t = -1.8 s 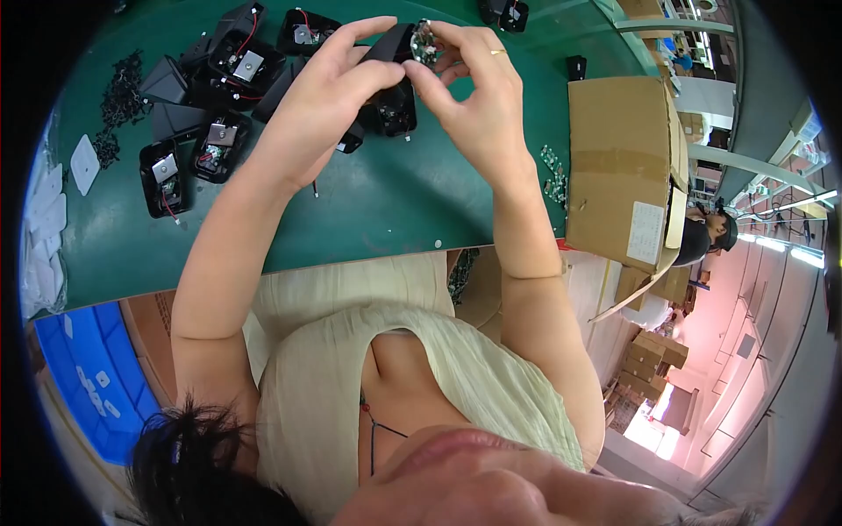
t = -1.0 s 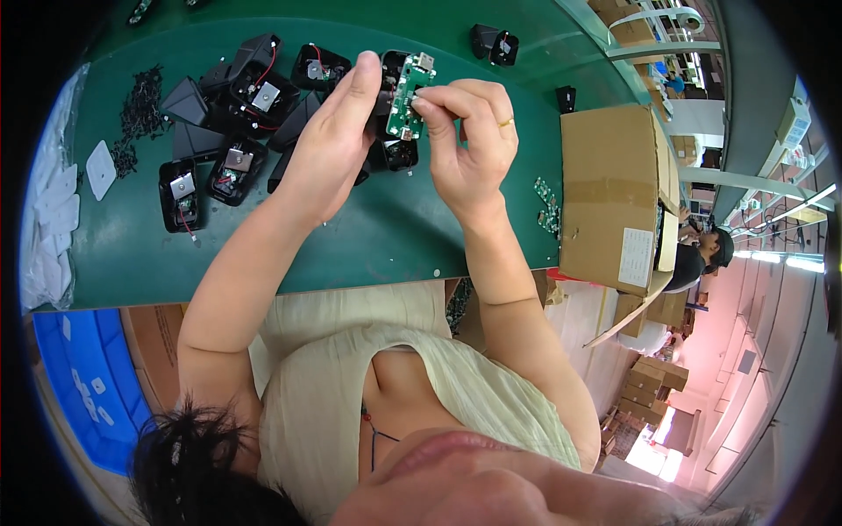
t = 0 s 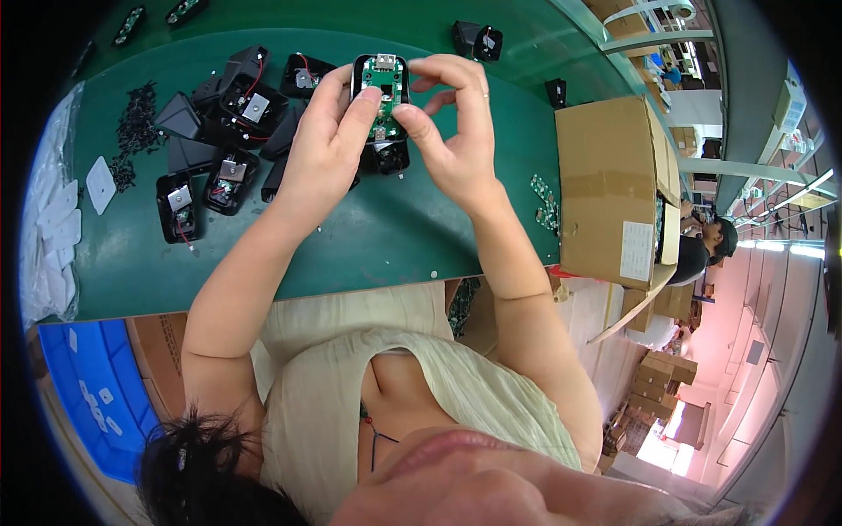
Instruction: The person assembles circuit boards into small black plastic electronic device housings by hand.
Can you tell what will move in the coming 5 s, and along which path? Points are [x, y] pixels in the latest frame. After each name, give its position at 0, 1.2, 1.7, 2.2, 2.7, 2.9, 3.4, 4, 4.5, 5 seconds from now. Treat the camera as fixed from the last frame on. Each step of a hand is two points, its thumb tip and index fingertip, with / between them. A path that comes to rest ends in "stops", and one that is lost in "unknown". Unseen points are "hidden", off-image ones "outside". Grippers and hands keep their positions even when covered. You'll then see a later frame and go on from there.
black plastic housing: [380, 95] [365, 99] [371, 92] [347, 60] [367, 1] outside stops
green circuit board: [382, 97] [368, 101] [380, 96] [369, 41] [363, 4] outside stops
black plastic housing: [488, 43] [488, 43] [488, 43] [488, 43] [488, 43] [493, 38] [499, 31] [429, 122] [434, 145] [419, 152]
green circuit board: hidden hidden hidden hidden hidden hidden hidden [555, 197] [521, 167] [448, 126]
left hand: [373, 87]/[380, 68] [378, 85]/[388, 64] [382, 97]/[387, 58] [363, 94]/[346, 35] [377, 109]/[358, 33] [377, 114]/[362, 42] [388, 118]/[384, 61] [374, 114]/[380, 105] [377, 115]/[386, 111] [405, 131]/[418, 124]
right hand: [394, 109]/[412, 75] [374, 129]/[393, 51] [390, 110]/[403, 41] [364, 110]/[372, 47] [390, 10]/outside [432, 0]/outside [477, 35]/[500, 33] [505, 136]/[515, 123] [508, 169]/[526, 162] [442, 139]/[449, 113]

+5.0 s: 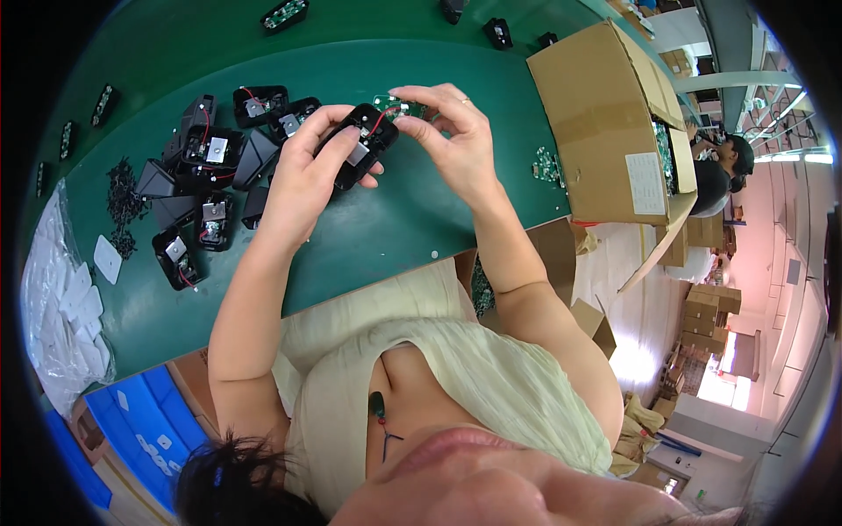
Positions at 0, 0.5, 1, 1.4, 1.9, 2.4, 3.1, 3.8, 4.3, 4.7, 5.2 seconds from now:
black plastic housing: [357, 146] [358, 138] [342, 131] [338, 129] [334, 139] [332, 138] [328, 137] [313, 133] [297, 124] [283, 130] [280, 125]
green circuit board: [393, 108] [387, 86] [410, 80] [396, 87] [361, 120] [360, 121] [347, 124] [343, 123] [327, 113] [315, 111] [313, 108]
left hand: [356, 126]/[371, 115] [355, 119]/[371, 108] [337, 111]/[349, 93] [340, 114]/[346, 95] [346, 118]/[351, 99] [365, 134]/[357, 98] [365, 126]/[348, 110] [351, 116]/[340, 101] [332, 112]/[323, 96] [320, 114]/[309, 84] [315, 112]/[306, 85]
right hand: [401, 121]/[399, 94] [398, 101]/[395, 94] [426, 78]/[409, 79] [411, 86]/[398, 89] [395, 101]/[406, 89] [390, 102]/[395, 88] [373, 108]/[375, 95] [357, 96]/[355, 84] [352, 92]/[356, 83] [355, 103]/[358, 98] [353, 104]/[356, 97]

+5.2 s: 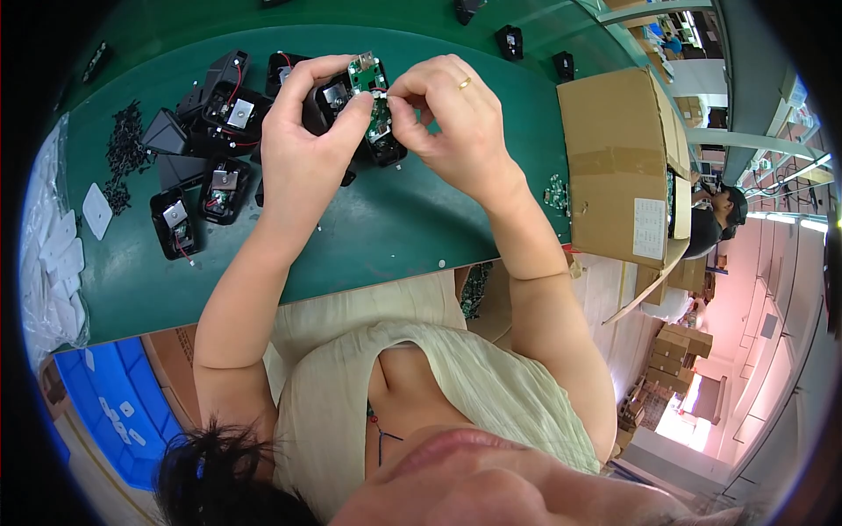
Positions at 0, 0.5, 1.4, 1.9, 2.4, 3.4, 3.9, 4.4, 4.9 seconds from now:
black plastic housing: [334, 104] [332, 110] [365, 80] [346, 101] [348, 93] [381, 81] [365, 88] [324, 72] outside
green circuit board: [371, 95] [369, 93] [386, 78] [385, 107] [352, 124] [387, 82] [367, 87] [353, 38] [342, 3]
left hand: [361, 97]/[356, 67] [362, 100]/[356, 66] [364, 88]/[364, 52] [355, 86]/[365, 74] [347, 84]/[361, 67] [357, 73]/[376, 54] [360, 86]/[356, 60] [346, 84]/[323, 45] [360, 106]/[340, 37]
right hand: [399, 98]/[408, 93] [396, 104]/[398, 90] [384, 101]/[407, 41] [382, 130]/[399, 78] [373, 126]/[371, 115] [417, 87]/[407, 80] [373, 104]/[382, 49] [350, 91]/[345, 48] outside

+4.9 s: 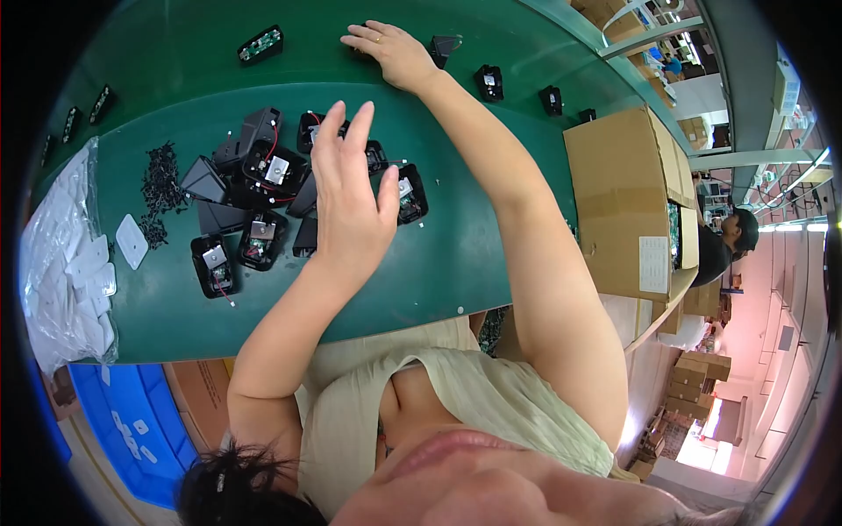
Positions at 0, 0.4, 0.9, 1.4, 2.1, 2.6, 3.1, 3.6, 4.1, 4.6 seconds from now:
black plastic housing: [366, 50] [348, 45] stops
green circuit board: [357, 67] [348, 43] stops
black plastic housing: [445, 49] [434, 47] [417, 169] [429, 202] [441, 198] [422, 202] [437, 215] [437, 208] [395, 181] [397, 193]
green circuit board: hidden hidden hidden hidden [564, 236] [531, 179] [445, 170] [464, 147] [423, 178] [412, 169]
left hand: [383, 167]/[363, 105] [395, 176]/[385, 120] [397, 157]/[399, 146] [407, 193]/[401, 158] [404, 178]/[408, 168] [409, 183]/[413, 177] [432, 198]/[442, 178] [425, 182]/[433, 168] [392, 158]/[395, 154] [397, 160]/[401, 157]
right hand: [376, 48]/[346, 32] [425, 58]/[449, 32] [439, 180]/[422, 170] [439, 225]/[439, 216] [567, 234]/[572, 234] [542, 185]/[541, 182] [466, 173]/[457, 163] [475, 159]/[470, 144] [452, 186]/[457, 162] [439, 170]/[443, 157]

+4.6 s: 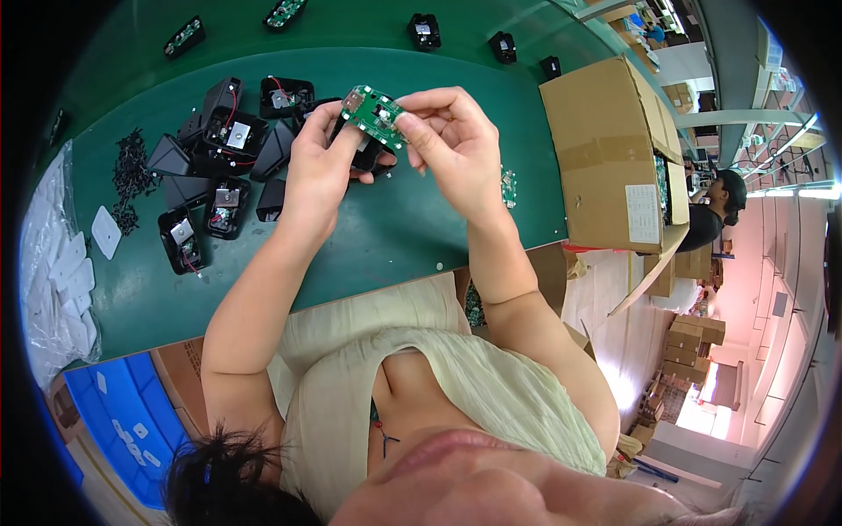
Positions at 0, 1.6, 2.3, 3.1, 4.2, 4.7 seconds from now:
black plastic housing: [358, 137] [352, 135] [348, 133] [346, 134] [353, 112] [359, 122]
green circuit board: [376, 117] [378, 128] [370, 121] [369, 120] [383, 94] [363, 133]
left hand: [362, 112]/[368, 110] [379, 132]/[369, 105] [368, 126]/[354, 95] [368, 128]/[353, 98] [357, 90]/[363, 83] [354, 110]/[357, 93]
right hand: [404, 115]/[408, 103] [398, 116]/[405, 108] [406, 123]/[398, 118] [401, 125]/[390, 114] [381, 135]/[406, 65] [367, 163]/[372, 111]

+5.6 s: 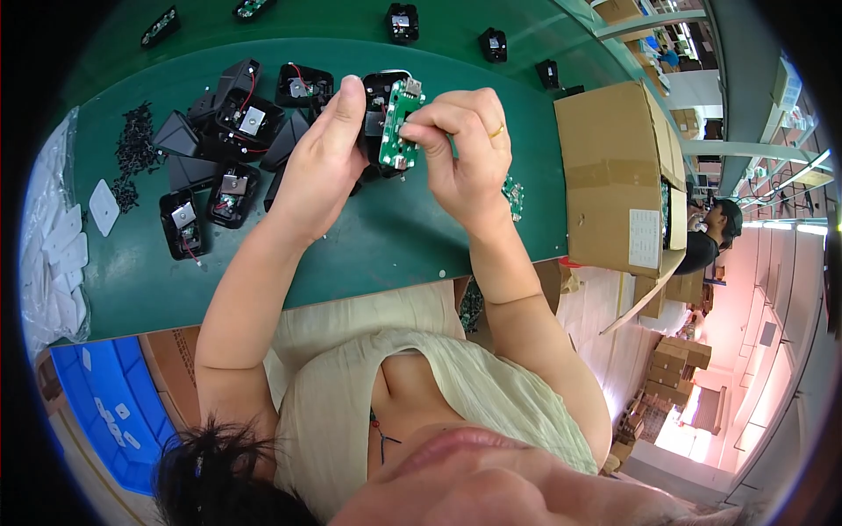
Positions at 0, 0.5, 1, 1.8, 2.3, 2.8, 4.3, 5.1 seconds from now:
black plastic housing: [383, 118] [388, 114] [405, 122] [401, 118] [400, 118] [384, 115] [419, 16] [419, 16]
green circuit board: [401, 124] [392, 113] [410, 121] [402, 116] [403, 117] [383, 115] [419, 14] [419, 14]
black plastic housing: [403, 22] [403, 22] [403, 22] [403, 22] [403, 22] [403, 22] [360, 18] [353, 114]
left hand: [349, 74]/[400, 85] [363, 84]/[401, 89] [382, 87]/[407, 75] [371, 86]/[401, 74] [395, 107]/[400, 81] [380, 107]/[384, 79] [369, 112]/[361, 56] [370, 106]/[355, 95]
right hand: [402, 122]/[417, 120] [397, 114]/[407, 106] [415, 123]/[419, 116] [405, 119]/[414, 111] [399, 122]/[415, 113] [394, 128]/[418, 74] [356, 33]/outside [504, 183]/[517, 169]

